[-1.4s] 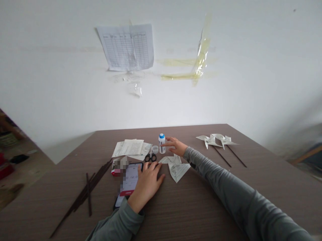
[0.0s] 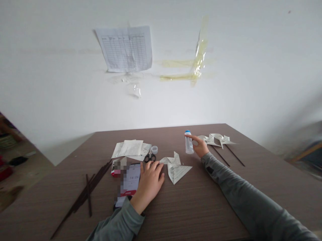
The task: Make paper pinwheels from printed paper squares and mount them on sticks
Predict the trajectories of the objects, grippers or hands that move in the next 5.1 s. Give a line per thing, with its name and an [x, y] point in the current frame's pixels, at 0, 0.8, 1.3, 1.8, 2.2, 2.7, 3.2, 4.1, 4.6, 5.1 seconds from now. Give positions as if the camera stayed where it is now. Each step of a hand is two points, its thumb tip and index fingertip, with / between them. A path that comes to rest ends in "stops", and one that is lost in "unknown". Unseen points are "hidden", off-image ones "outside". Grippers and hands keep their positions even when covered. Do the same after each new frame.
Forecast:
glue bottle with blue tip: [189, 143] [180, 152] [178, 154] [178, 154] [178, 154] [181, 149] [184, 145] [186, 147] [185, 147] [173, 141]
left hand: [159, 173]/[164, 165] [170, 176]/[168, 165] [170, 177]/[167, 165] [170, 177]/[168, 165] [170, 177]/[168, 165] [169, 177]/[168, 165] [167, 173]/[166, 165] [162, 171]/[164, 165] [161, 171]/[164, 166] [158, 173]/[163, 168]
right hand: [189, 144]/[183, 137] [173, 156]/[180, 158] [172, 161]/[179, 162] stops

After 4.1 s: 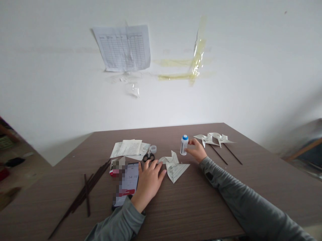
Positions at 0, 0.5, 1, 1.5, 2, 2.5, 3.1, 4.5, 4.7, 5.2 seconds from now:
glue bottle with blue tip: [184, 145] [184, 145] [172, 140] [166, 142] [161, 143] stops
left hand: [161, 169]/[163, 164] [160, 170]/[163, 165] [157, 171]/[161, 167] [156, 172]/[160, 168] [156, 172]/[160, 168] [158, 171]/[162, 168] [164, 176]/[163, 167] stops
right hand: [182, 148]/[190, 145] [182, 149]/[184, 144] [167, 146]/[171, 140] unknown

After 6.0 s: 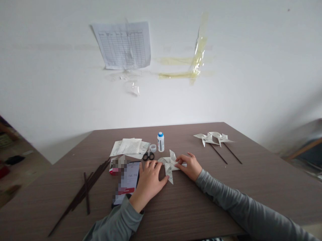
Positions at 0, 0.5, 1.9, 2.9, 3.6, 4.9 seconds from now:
left hand: [163, 176]/[163, 166] [166, 173]/[167, 163] [169, 173]/[172, 164] [169, 173]/[172, 165] [169, 173]/[171, 165] [169, 173]/[170, 162]

